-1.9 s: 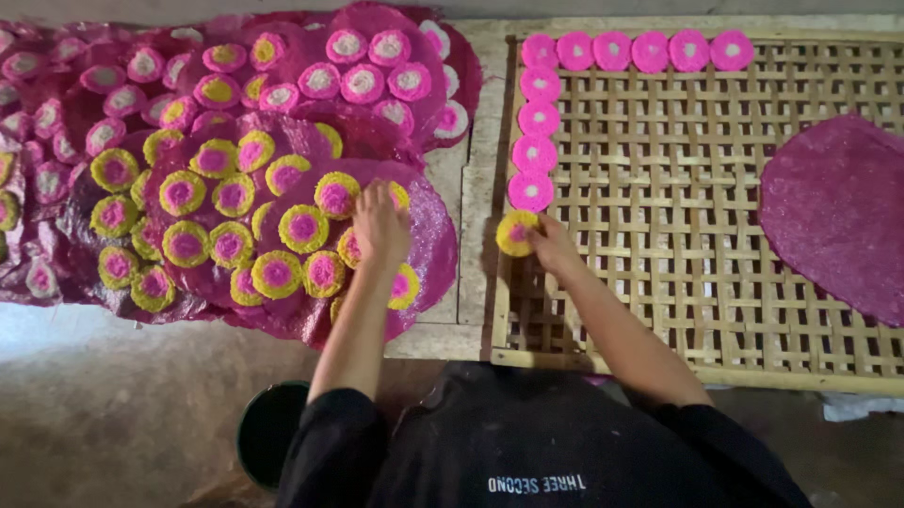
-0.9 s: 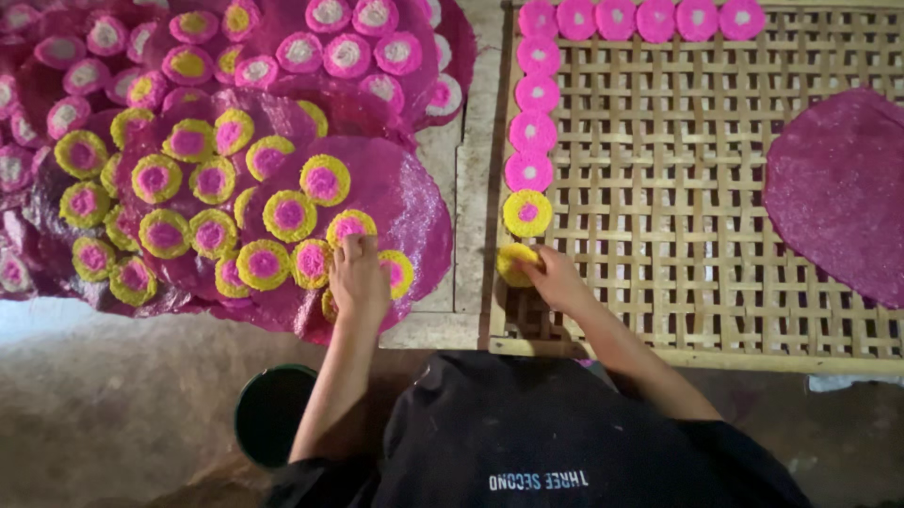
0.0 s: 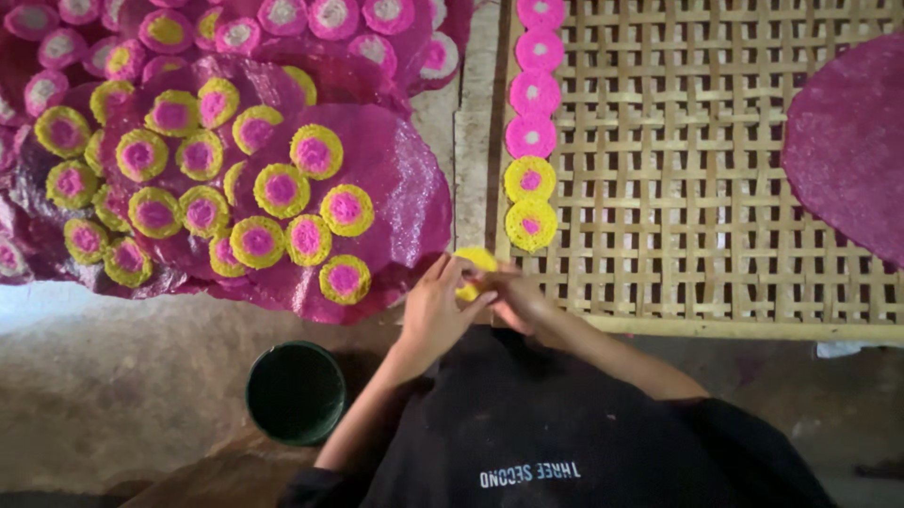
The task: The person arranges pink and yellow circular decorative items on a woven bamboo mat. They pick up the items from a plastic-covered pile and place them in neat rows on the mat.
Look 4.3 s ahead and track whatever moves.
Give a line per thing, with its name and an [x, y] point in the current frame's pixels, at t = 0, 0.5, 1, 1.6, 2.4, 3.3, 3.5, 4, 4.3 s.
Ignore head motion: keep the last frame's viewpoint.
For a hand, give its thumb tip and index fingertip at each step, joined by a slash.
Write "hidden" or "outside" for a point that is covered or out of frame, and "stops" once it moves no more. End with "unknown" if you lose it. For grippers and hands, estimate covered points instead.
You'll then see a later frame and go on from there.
yellow disc with pink center: [473, 271] [528, 261] [523, 266] [513, 266] [500, 266] stops
yellow disc with pink center: [346, 209] [346, 209] [346, 210] [530, 276] [500, 303] stops
yellow disc with pink center: [315, 151] [315, 151] [315, 151] [315, 151] [315, 151] [459, 149] [611, 144] [662, 166] [662, 166]
yellow disc with pink center: [281, 189] [281, 189] [281, 189] [281, 189] [281, 189] [419, 175] [573, 156] [623, 166] [623, 171]
yellow disc with pink center: [257, 241] [257, 241] [257, 241] [257, 241] [257, 241] [377, 189] [530, 168] [599, 164] [599, 164]
yellow disc with pink center: [308, 238] [308, 238] [308, 238] [308, 238] [308, 238] [420, 222] [551, 206] [584, 218] [584, 218]
yellow disc with pink center: [345, 279] [345, 279] [345, 279] [345, 279] [345, 279] [439, 273] [553, 258] [573, 270] [573, 270]
round magenta plastic sheet: [346, 212] [346, 212] [346, 212] [346, 212] [331, 212] [465, 215] [587, 212] [614, 236] [614, 236]
left hand: [483, 292]/[468, 273] [479, 246]/[473, 229] [348, 214]/[312, 199] [480, 267]/[464, 252] [243, 254]/[206, 247] [354, 209]/[350, 198] [494, 185]/[489, 175] [566, 187]/[570, 161] [570, 193]/[583, 158]
right hand: [480, 270]/[464, 267] [532, 270]/[544, 234] [520, 268]/[520, 250] [531, 273]/[520, 255] [432, 196]/[431, 174] [531, 141]/[531, 134] [701, 173]/[700, 163] [640, 203]/[639, 185] [632, 190]/[627, 174]

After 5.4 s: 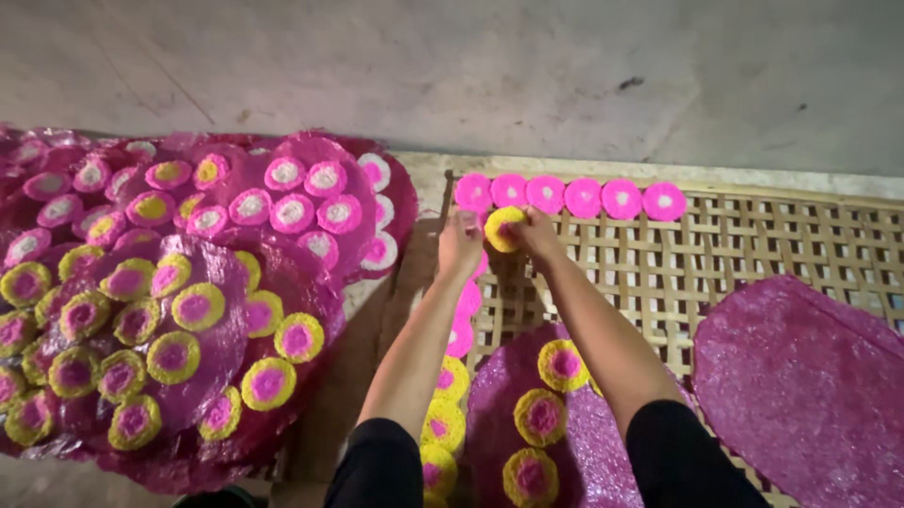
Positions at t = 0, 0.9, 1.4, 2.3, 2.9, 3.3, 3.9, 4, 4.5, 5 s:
yellow disc with pink center: [606, 364] [606, 364] [606, 364] [606, 364] [606, 364] [606, 364] [599, 353] [602, 356] [610, 362] [626, 325]
yellow disc with pink center: [562, 364] [564, 365] [559, 244] [545, 226] [535, 220] stops
yellow disc with pink center: [540, 416] [540, 416] [540, 416] [587, 270] [574, 218] [565, 219] stops
left hand: [476, 227]/[473, 215] [556, 376]/[543, 356] [546, 385]/[549, 351] [578, 248]/[570, 235] [568, 210]/[563, 199] [584, 353]/[577, 322] [595, 359]/[590, 330] [595, 359]/[592, 329] [606, 362]/[598, 334] [652, 339]/[636, 302]
right hand: [505, 226]/[506, 214] [574, 378]/[572, 368] [561, 241]/[558, 227] [608, 251]/[587, 247] [584, 214]/[593, 192] [623, 327]/[623, 315] [629, 368]/[619, 362] [627, 369]/[615, 362] [638, 369]/[622, 367] [652, 317]/[643, 316]

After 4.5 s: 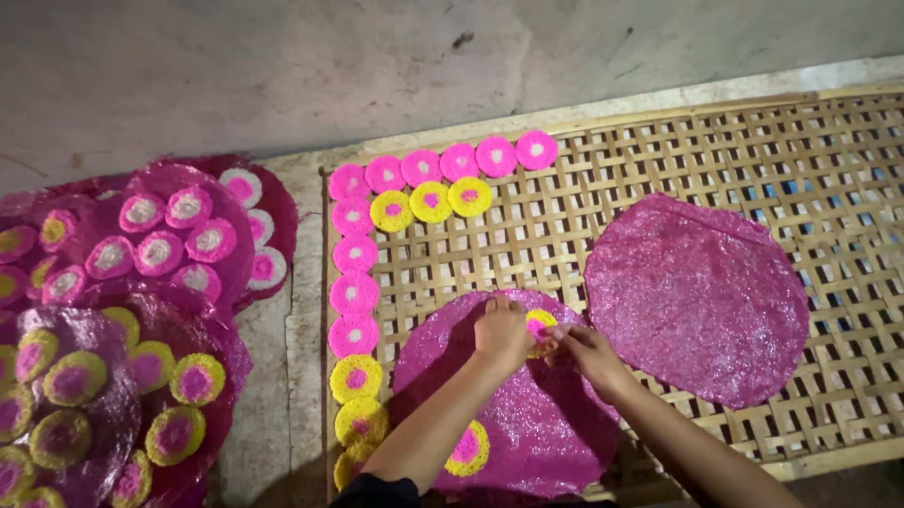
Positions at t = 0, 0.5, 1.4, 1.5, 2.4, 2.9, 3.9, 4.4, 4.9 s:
yellow disc with pink center: [538, 332] [542, 291] [513, 203] stops
yellow disc with pink center: [465, 447] [465, 447] [465, 447] [468, 452] [545, 197] [540, 182] [556, 211] stops
round magenta plastic sheet: [506, 398] [506, 398] [506, 398] [506, 398] [506, 398] [506, 398] [718, 328] [885, 415] outside
left hand: [528, 334]/[514, 309] [554, 304]/[533, 270] [471, 440]/[487, 399] [463, 462]/[472, 416] [503, 224]/[509, 198] [503, 216]/[507, 192] [433, 474]/[424, 451] outside outside
right hand: [559, 334]/[546, 335] [561, 278]/[553, 279] [492, 272]/[485, 265] [492, 373]/[485, 364] [547, 190]/[542, 181] [546, 181]/[551, 157] [779, 298]/[824, 296] [856, 302]/[868, 299] [482, 299]/[470, 294]

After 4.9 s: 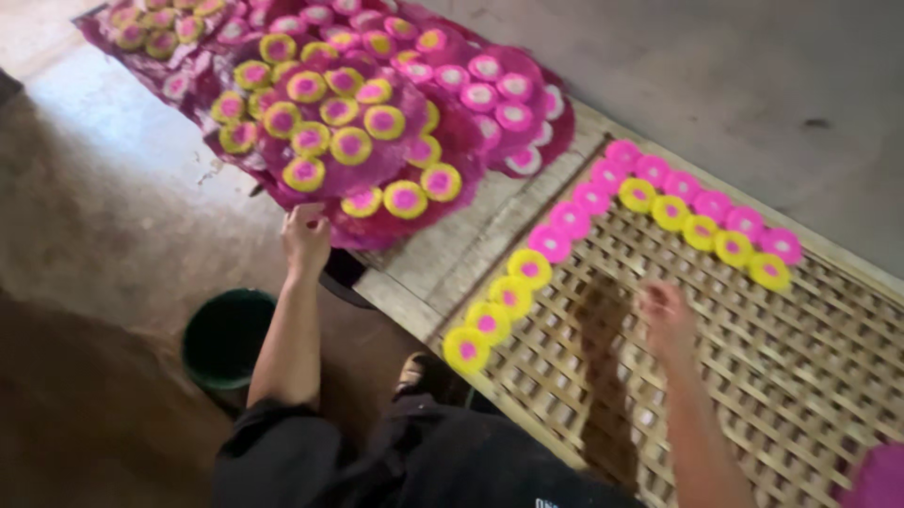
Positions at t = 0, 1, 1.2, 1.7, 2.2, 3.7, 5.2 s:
round magenta plastic sheet: [339, 124] [357, 156] [393, 185] [604, 378] stops
yellow disc with pink center: [305, 87] [310, 87] [352, 100] [626, 306] [626, 334] [636, 220] [636, 220]
yellow disc with pink center: [343, 80] [345, 80] [387, 98] [650, 325] hidden [666, 235] [666, 235]
yellow disc with pink center: [373, 92] [381, 104] [418, 122] [664, 366] [667, 393] stops
yellow disc with pink center: [281, 120] [292, 114] [333, 117] [588, 321] hidden [576, 340] [602, 337]
yellow disc with pink center: [339, 111] [353, 133] [389, 153] [612, 361] [610, 374] stops
yellow disc with pink center: [311, 138] [328, 160] [357, 175] [576, 366] [570, 377] stops
yellow disc with pink center: [384, 121] [388, 134] [432, 157] [655, 419] [649, 430] stops
yellow disc with pink center: [350, 145] [372, 183] [401, 205] [595, 418] stops
yellow disc with pink center: [304, 174] [324, 197] [343, 213] [545, 401] [542, 414] stops
left hand: [323, 218]/[317, 208] [272, 127]/[267, 125] [310, 125]/[308, 122] [525, 301]/[523, 291] [594, 333]/[601, 313] [624, 292]/[627, 277] [590, 347]/[595, 323]
right hand: [662, 288]/[654, 279] [424, 108]/[428, 104] [472, 127]/[476, 119] [715, 418]/[731, 414] [630, 335]/[642, 329] [660, 289]/[665, 277] [640, 306]/[640, 313]

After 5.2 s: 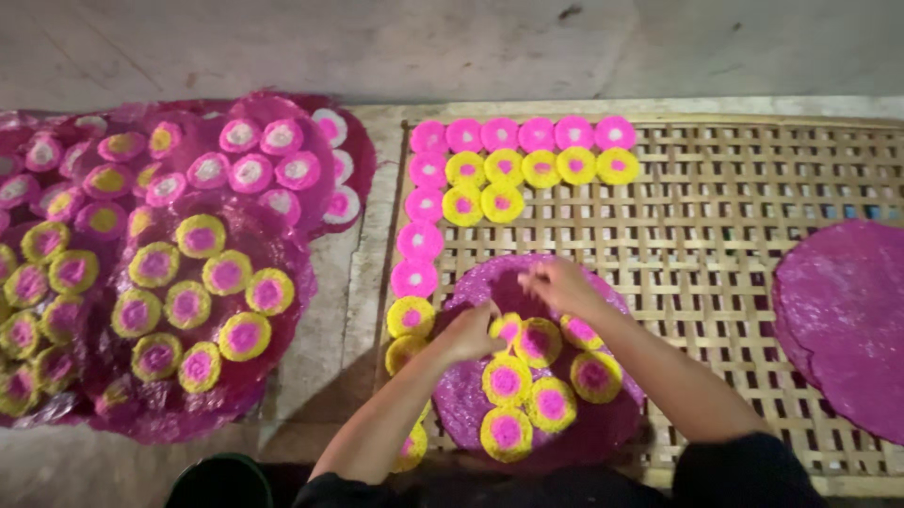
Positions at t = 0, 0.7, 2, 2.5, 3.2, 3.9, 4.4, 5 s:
yellow disc with pink center: [582, 329] [582, 329] [614, 297] [568, 191] stops
yellow disc with pink center: [506, 332] [548, 195] [542, 199] stops
yellow disc with pink center: [537, 341] [537, 341] [537, 341] [537, 341] [528, 324] [616, 216] [609, 193] [611, 195]
yellow disc with pink center: [596, 375] [596, 375] [596, 375] [596, 375] [596, 375] [596, 375] [596, 362] [594, 334]
left hand: [505, 337]/[496, 309] [536, 200]/[530, 188] [540, 197]/[527, 185] [536, 203]/[547, 190] [534, 315]/[532, 284] [591, 251]/[593, 232] [579, 357]/[583, 333] [605, 362]/[587, 329]
right hand: [521, 268]/[526, 271] [554, 198]/[562, 189] [630, 281]/[628, 285] [582, 188]/[585, 174] [572, 290]/[571, 278] [624, 220]/[619, 211] [613, 197]/[628, 170] [617, 320]/[597, 323]

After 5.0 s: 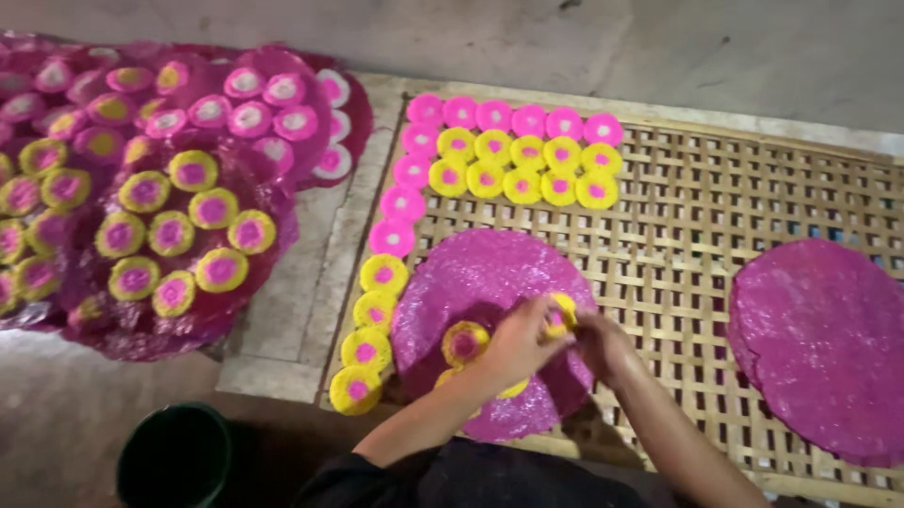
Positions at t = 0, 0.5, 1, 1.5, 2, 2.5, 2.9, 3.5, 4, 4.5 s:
round magenta plastic sheet: [494, 333] [494, 333] [494, 333] [494, 333] [494, 333] [501, 334] [585, 343] [636, 348] stops
yellow disc with pink center: [465, 343] [465, 343] [474, 345] [499, 271] [482, 218] stops
yellow disc with pink center: [558, 316] [438, 216] stops
yellow disc with pink center: [511, 381] [511, 381] [511, 381] [511, 381] [511, 381] [510, 370] [580, 384] [617, 381] [572, 274] [525, 218]
yellow disc with pink center: [449, 381] [449, 381] [449, 381] [449, 381] [449, 381] [465, 394] [529, 387] [570, 394] [504, 330] [485, 254]
left hand: [562, 339]/[549, 308] [438, 325]/[435, 309] [472, 348]/[468, 330] [489, 269]/[488, 268] [462, 228]/[454, 216] [431, 290]/[426, 274] [512, 362]/[516, 341] [566, 391]/[567, 368] [507, 330]/[505, 313] [489, 254]/[483, 238]
right hand: [582, 307]/[564, 309] [444, 209]/[441, 196] [493, 298]/[500, 295] [515, 265]/[506, 254] [482, 214]/[495, 189] [581, 322]/[589, 311] [676, 371]/[676, 355] [608, 410]/[604, 385] [589, 266]/[583, 257] [533, 218]/[541, 200]

